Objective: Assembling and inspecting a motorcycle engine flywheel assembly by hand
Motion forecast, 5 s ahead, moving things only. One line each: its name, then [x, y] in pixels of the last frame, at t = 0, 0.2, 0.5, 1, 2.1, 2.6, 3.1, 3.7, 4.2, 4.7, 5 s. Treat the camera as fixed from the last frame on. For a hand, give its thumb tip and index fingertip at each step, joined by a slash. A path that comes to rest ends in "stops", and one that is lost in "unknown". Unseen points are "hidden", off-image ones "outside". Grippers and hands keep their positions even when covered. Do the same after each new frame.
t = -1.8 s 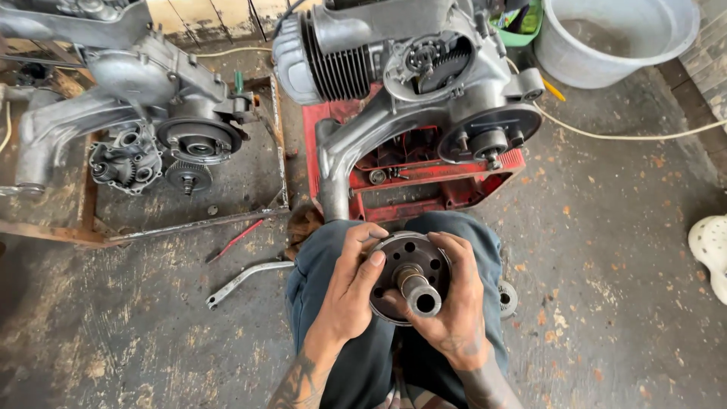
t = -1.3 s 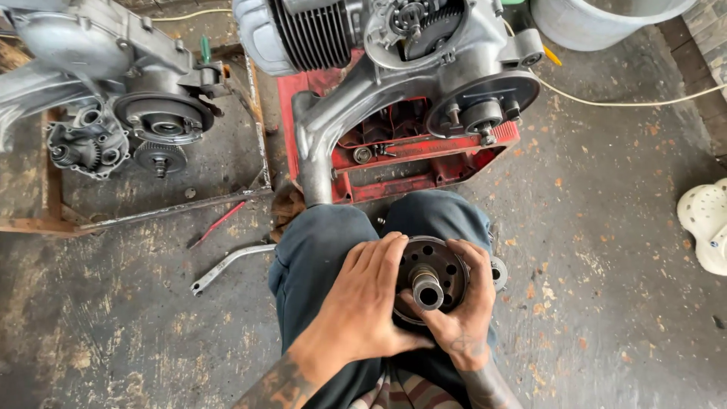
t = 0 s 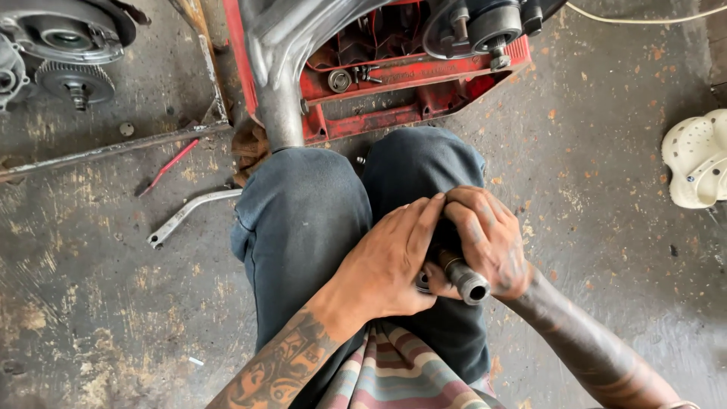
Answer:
round metal flywheel assembly with shaft: [445, 257] [442, 260] [437, 255] [425, 249] [422, 241] [420, 240] [425, 241] [418, 236] stops
left hand: [434, 285]/[438, 197] [430, 298]/[441, 201] [430, 297]/[428, 199] [426, 288]/[421, 192] [428, 275]/[410, 202] [433, 283]/[413, 201] [433, 269]/[415, 203] [422, 258]/[409, 201] [418, 258]/[407, 204] [413, 249]/[405, 206] [408, 255]/[408, 209]
right hand: [421, 268]/[443, 207] [413, 270]/[437, 210] [411, 264]/[426, 208] [405, 258]/[423, 202] [410, 267]/[450, 209] [419, 271]/[453, 207] [461, 235]/[450, 214] [426, 220]/[446, 215] [425, 221]/[445, 218] [422, 221]/[447, 219] [423, 226]/[452, 217]

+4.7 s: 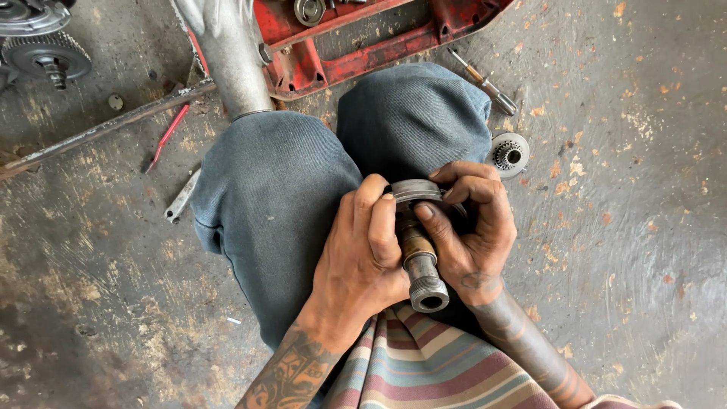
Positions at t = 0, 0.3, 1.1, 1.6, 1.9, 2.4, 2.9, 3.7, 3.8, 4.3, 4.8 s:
round metal flywheel assembly with shaft: [413, 222] [414, 222] [421, 220] [419, 220] [421, 222] [423, 225] [423, 223] [421, 230] [421, 233] [421, 231] [426, 235]
left hand: [414, 234]/[392, 197] [409, 240]/[396, 200] [406, 250]/[402, 198] [410, 249]/[402, 199] [420, 244]/[405, 201] [420, 242]/[404, 207] [427, 238]/[403, 207] [427, 247]/[402, 220] [419, 247]/[398, 223] [442, 258]/[397, 202] [441, 265]/[408, 205]
right hand: [419, 206]/[449, 202] [422, 210]/[457, 199] [430, 206]/[461, 202] [433, 206]/[462, 202] [433, 207]/[462, 207] [435, 209]/[462, 211] [434, 220]/[465, 221] [441, 213]/[454, 213] [442, 217]/[454, 219] [438, 214]/[456, 197] [442, 322]/[463, 198]

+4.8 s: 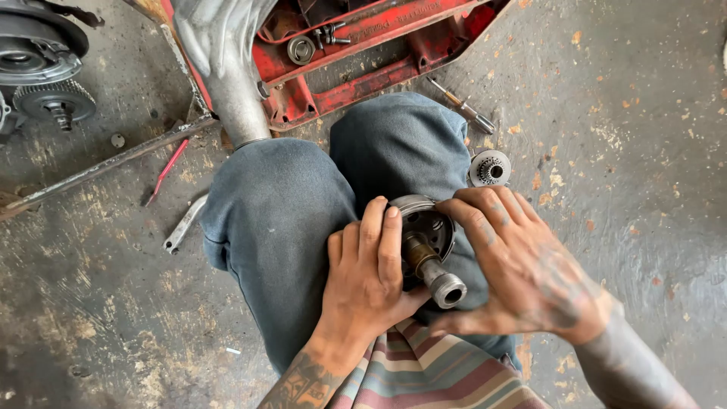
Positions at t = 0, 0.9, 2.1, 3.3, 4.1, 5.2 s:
round metal flywheel assembly with shaft: [413, 239] [426, 243] [425, 253] [438, 249] [443, 246] [446, 248]
left hand: [431, 270]/[395, 211] [437, 282]/[404, 211] [443, 280]/[409, 222] [448, 298]/[411, 203] [437, 289]/[422, 206] [432, 291]/[438, 211]
right hand: [432, 319]/[444, 201] [434, 293]/[431, 192] [454, 264]/[426, 212] [453, 297]/[453, 205] [461, 300]/[445, 238] [460, 293]/[448, 252]

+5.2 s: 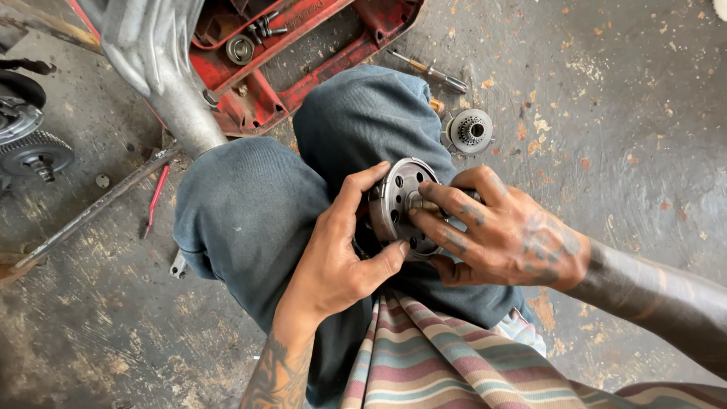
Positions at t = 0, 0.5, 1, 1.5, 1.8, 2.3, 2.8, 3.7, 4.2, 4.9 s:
round metal flywheel assembly with shaft: [410, 208] [415, 203] [417, 210] [418, 214] [412, 216] [405, 212] [410, 216] [393, 211] [387, 212] [396, 217]
left hand: [399, 250]/[390, 171] [437, 271]/[386, 160] [431, 267]/[386, 170] [426, 265]/[388, 174] [431, 268]/[383, 172] [403, 261]/[361, 169] [407, 274]/[376, 171] [408, 242]/[378, 161] [385, 226]/[374, 156] [378, 269]/[374, 159]
right hand: [439, 252]/[414, 212] [442, 259]/[418, 207] [426, 267]/[421, 240] [426, 259]/[424, 241] [431, 256]/[429, 243] [438, 268]/[426, 205] [414, 283]/[434, 137] [399, 267]/[390, 160] [388, 256]/[385, 165] [403, 289]/[396, 152]

